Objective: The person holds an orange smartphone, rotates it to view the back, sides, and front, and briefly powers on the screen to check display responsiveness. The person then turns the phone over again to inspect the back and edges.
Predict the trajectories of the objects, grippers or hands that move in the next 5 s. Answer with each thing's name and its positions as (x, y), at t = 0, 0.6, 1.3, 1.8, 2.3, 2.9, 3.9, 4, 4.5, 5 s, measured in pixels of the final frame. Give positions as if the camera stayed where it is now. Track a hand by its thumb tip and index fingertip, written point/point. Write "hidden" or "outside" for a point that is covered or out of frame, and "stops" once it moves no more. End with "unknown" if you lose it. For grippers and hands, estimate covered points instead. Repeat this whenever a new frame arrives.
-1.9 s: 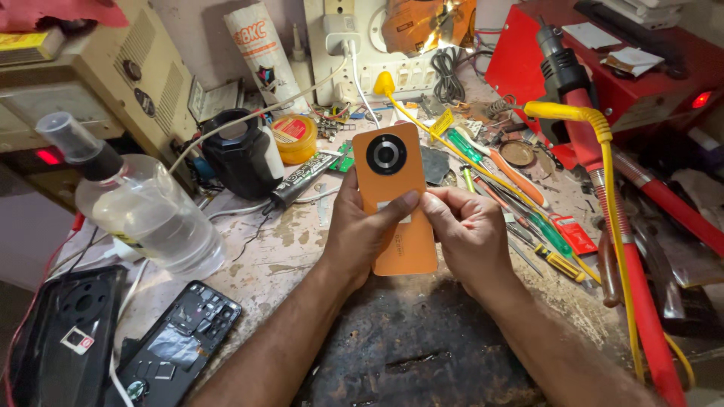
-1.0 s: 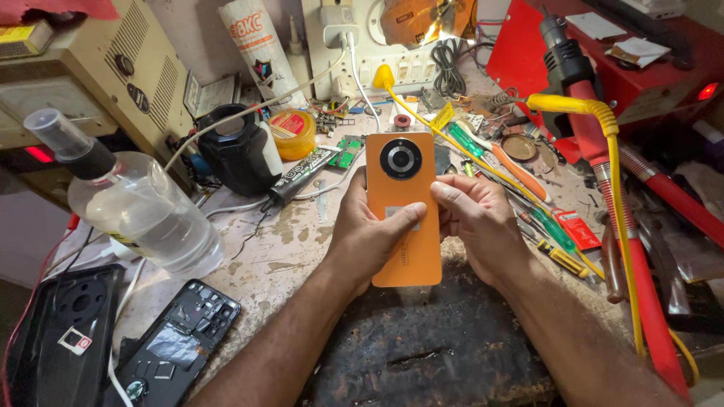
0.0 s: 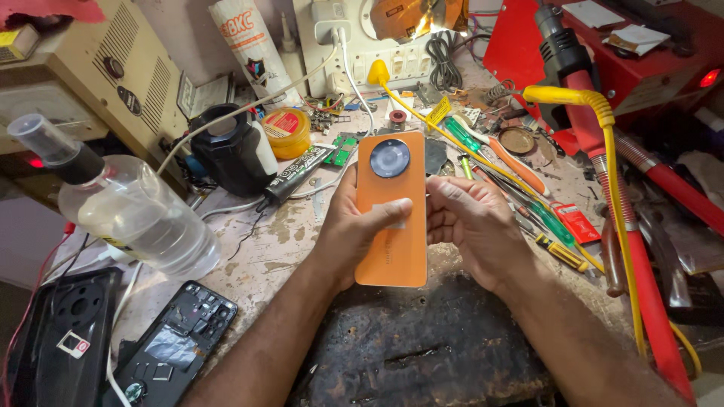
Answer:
orange smartphone: (391, 209) (391, 206) (388, 203) (374, 198) (375, 202) (396, 206) (378, 200) (383, 202) (375, 201) (387, 203)
left hand: (404, 204)/(394, 165) (404, 202)/(381, 158) (401, 197)/(374, 154) (375, 181)/(383, 157) (375, 184)/(382, 158) (412, 200)/(385, 152) (389, 191)/(370, 155) (395, 194)/(373, 147) (386, 187)/(368, 157) (400, 193)/(379, 159)
right hand: (442, 184)/(418, 196) (421, 207)/(405, 191) (422, 210)/(402, 185) (435, 210)/(399, 180) (434, 206)/(399, 182) (431, 188)/(415, 189) (411, 219)/(390, 177) (421, 200)/(401, 182) (408, 232)/(393, 180) (425, 189)/(409, 182)

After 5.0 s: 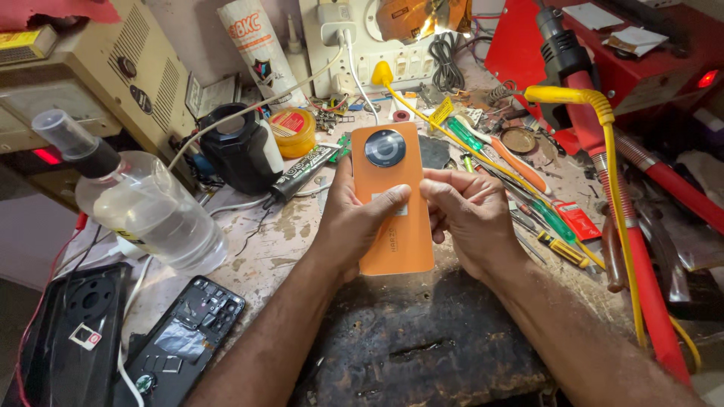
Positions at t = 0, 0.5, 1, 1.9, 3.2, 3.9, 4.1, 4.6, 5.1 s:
orange smartphone: (391, 199) (379, 200) (393, 199) (400, 205) (413, 221) (371, 196) (361, 194) (360, 189) (403, 150)
left hand: (404, 188)/(383, 156) (385, 183)/(398, 165) (407, 193)/(384, 149) (409, 193)/(403, 160) (430, 219)/(406, 144) (378, 184)/(347, 143) (369, 181)/(334, 144) (367, 174)/(325, 139) (407, 207)/(413, 165)
right hand: (428, 185)/(413, 178) (434, 190)/(402, 175) (428, 193)/(416, 192) (469, 151)/(435, 192) (462, 157)/(450, 154) (426, 193)/(393, 198) (411, 221)/(386, 211) (413, 218)/(390, 205) (432, 193)/(412, 189)

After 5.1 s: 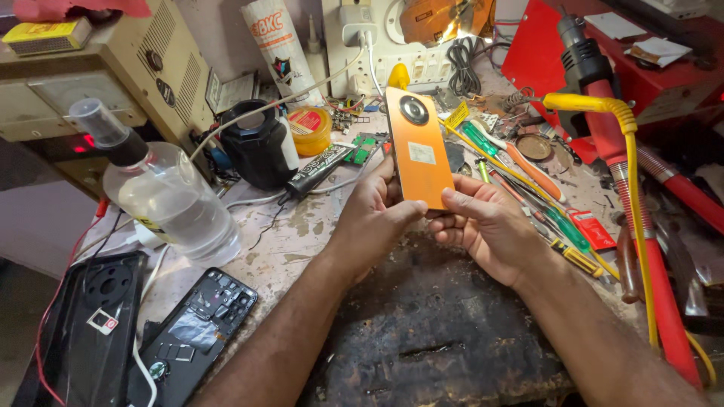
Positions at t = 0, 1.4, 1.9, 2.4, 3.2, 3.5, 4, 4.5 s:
orange smartphone: (421, 150) (412, 181) (419, 180) (406, 188) (414, 181) (395, 200) (415, 180) (405, 190)
left hand: (424, 205)/(431, 165) (385, 160)/(388, 200) (403, 184)/(375, 131) (379, 164)/(378, 143) (399, 189)/(384, 137) (336, 144)/(346, 160) (398, 178)/(378, 125) (382, 171)/(374, 137)
right hand: (448, 193)/(427, 189) (422, 207)/(407, 181) (438, 198)/(415, 180) (417, 212)/(402, 185) (428, 201)/(414, 176) (411, 222)/(398, 191) (436, 196)/(407, 179) (423, 208)/(402, 185)

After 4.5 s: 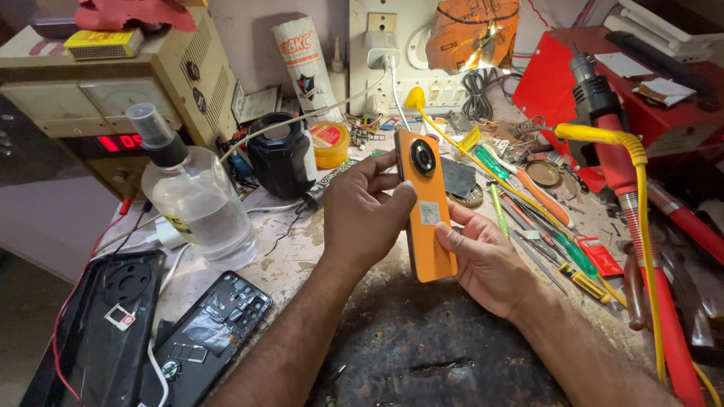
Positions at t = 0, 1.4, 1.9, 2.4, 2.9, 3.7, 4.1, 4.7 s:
orange smartphone: (427, 207) (416, 223) (417, 221) (426, 215) (438, 193) (458, 216) (452, 210) (412, 209)
left hand: (408, 187)/(400, 154) (368, 155)/(379, 165) (374, 156)/(373, 177) (373, 157)/(384, 166) (398, 158)/(370, 149) (399, 184)/(447, 200) (411, 192)/(419, 183) (293, 163)/(399, 134)
right hand: (444, 225)/(422, 201) (428, 246)/(414, 208) (433, 247)/(421, 204) (442, 234)/(430, 201) (443, 220)/(448, 184) (496, 189)/(482, 184) (483, 207)/(482, 177) (413, 269)/(438, 191)

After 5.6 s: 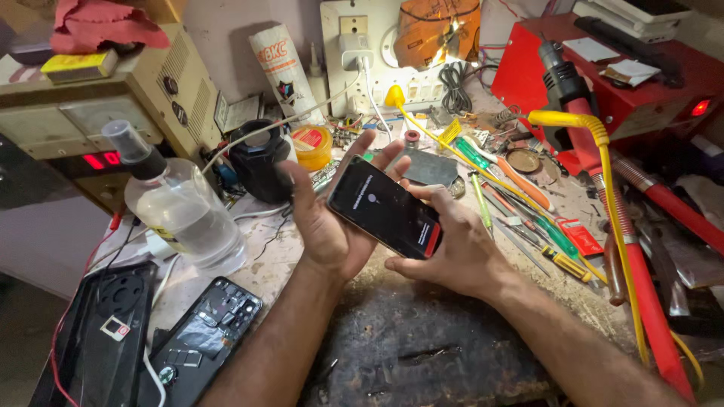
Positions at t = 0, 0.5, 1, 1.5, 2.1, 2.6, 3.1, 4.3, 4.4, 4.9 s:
orange smartphone: (385, 209) (380, 213) (374, 210) (399, 196) (403, 199) (417, 166) (376, 209) (426, 204) (376, 221) (368, 217)
left hand: (278, 169)/(371, 137) (269, 159)/(358, 138) (258, 159)/(352, 135) (371, 185)/(359, 158) (415, 183)/(338, 141) (254, 160)/(349, 125) (248, 170)/(350, 123) (240, 163)/(335, 106) (249, 165)/(354, 118) (235, 165)/(339, 110)
right hand: (393, 267)/(413, 191) (399, 276)/(410, 183) (402, 277)/(415, 187) (429, 241)/(439, 165) (429, 242)/(441, 167) (425, 233)/(469, 160) (397, 273)/(408, 192) (408, 269)/(431, 184) (389, 286)/(396, 200) (386, 284)/(386, 198)

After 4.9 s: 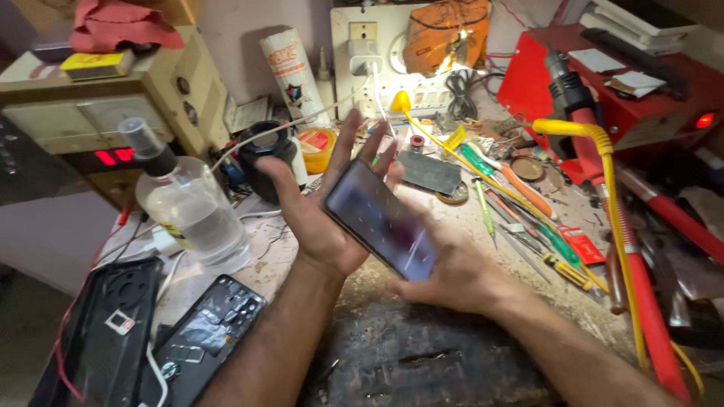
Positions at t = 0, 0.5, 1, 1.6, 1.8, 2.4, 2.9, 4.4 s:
orange smartphone: (380, 220) (385, 228) (396, 210) (405, 197) (398, 211) (510, 173) (392, 204) (393, 205)
left hand: (255, 165)/(355, 115) (260, 165)/(364, 112) (254, 162)/(350, 114) (349, 168)/(411, 158) (399, 181)/(432, 193) (274, 145)/(384, 124) (272, 166)/(370, 121) (270, 165)/(366, 120)
right hand: (395, 287)/(398, 203) (401, 290)/(405, 204) (411, 277)/(428, 191) (399, 266)/(422, 191) (467, 215)/(467, 173) (434, 237)/(501, 171) (408, 263)/(431, 200) (413, 260)/(420, 187)

